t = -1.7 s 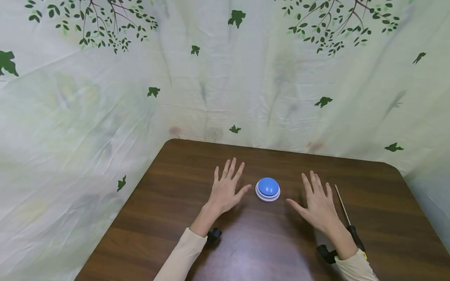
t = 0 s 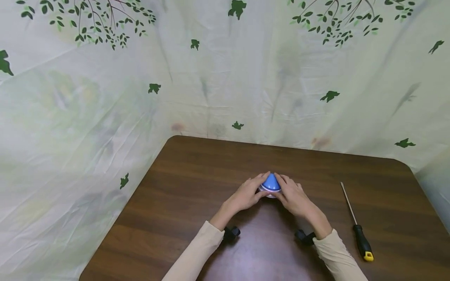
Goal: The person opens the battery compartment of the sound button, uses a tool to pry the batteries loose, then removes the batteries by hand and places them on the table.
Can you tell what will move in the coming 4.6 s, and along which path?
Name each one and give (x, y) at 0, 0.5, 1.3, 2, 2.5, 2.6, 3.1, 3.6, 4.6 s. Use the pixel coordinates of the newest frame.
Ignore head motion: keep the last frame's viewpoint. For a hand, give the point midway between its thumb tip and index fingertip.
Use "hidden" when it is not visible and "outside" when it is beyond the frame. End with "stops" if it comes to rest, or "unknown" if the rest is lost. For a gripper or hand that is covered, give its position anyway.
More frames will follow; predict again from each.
right hand: (266, 183) (270, 173) (275, 175) (279, 178) (279, 177) (278, 178) (275, 190) (274, 185) (275, 190)

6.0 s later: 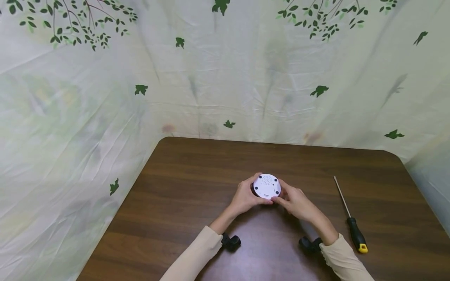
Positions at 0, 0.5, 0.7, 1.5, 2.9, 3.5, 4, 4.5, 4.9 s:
small white battery cover: (266, 191) (266, 191) (266, 191) (263, 188) (267, 189) (302, 176) (324, 180) stops
right hand: (266, 191) (261, 192) (261, 193) (260, 191) (262, 191) (297, 178) (318, 181) (316, 180) (329, 180)

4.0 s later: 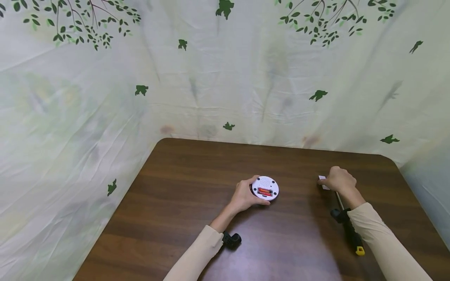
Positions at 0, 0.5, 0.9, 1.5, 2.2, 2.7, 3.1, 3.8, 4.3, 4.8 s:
screwdriver with black and yellow handle: (344, 212) (344, 212) (344, 212) (344, 212) (350, 223) (349, 206) (325, 200) (308, 182) (301, 176) (316, 183)
right hand: (316, 184) (315, 183) (327, 182) (351, 223) (345, 239) (348, 219) (331, 203) (312, 180) (305, 173) (316, 183)

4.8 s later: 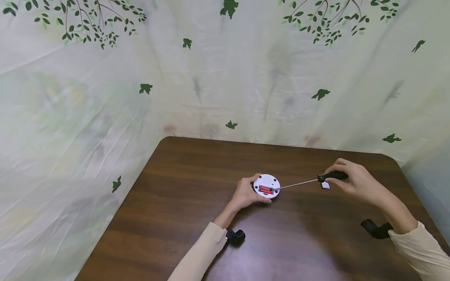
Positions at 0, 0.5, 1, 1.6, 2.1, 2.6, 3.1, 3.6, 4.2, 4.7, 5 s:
screwdriver with black and yellow handle: (319, 180) (324, 195) (326, 198) (324, 193) (321, 191) (320, 187) (322, 200) (321, 205) (309, 208) (318, 205) (327, 202)
right hand: (318, 180) (324, 197) (328, 199) (326, 195) (322, 192) (319, 188) (322, 200) (321, 207) (308, 210) (317, 208) (328, 207)

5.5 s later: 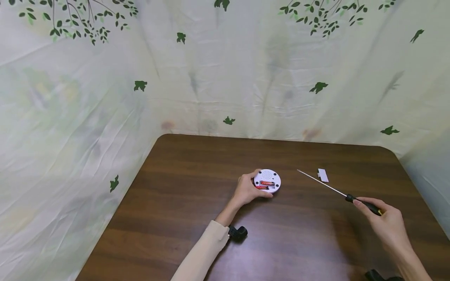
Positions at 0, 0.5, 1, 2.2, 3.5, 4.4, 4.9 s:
screwdriver with black and yellow handle: (346, 196) (370, 199) (369, 203) hidden (352, 215) stops
red AAA battery: (267, 183) (268, 183) (267, 183) (266, 183) (265, 184) (275, 180) (312, 167)
right hand: (347, 201) (373, 204) (371, 209) (309, 184) (264, 184) (274, 180) (310, 169)

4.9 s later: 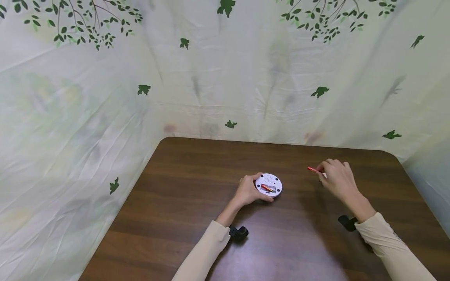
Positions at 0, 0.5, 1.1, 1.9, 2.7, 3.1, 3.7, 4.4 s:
red AAA battery: (314, 170) (360, 162) (370, 165) (365, 169) (359, 172) stops
right hand: (312, 173) (357, 166) (369, 168) (363, 170) (292, 162) (264, 183) (259, 191) unknown

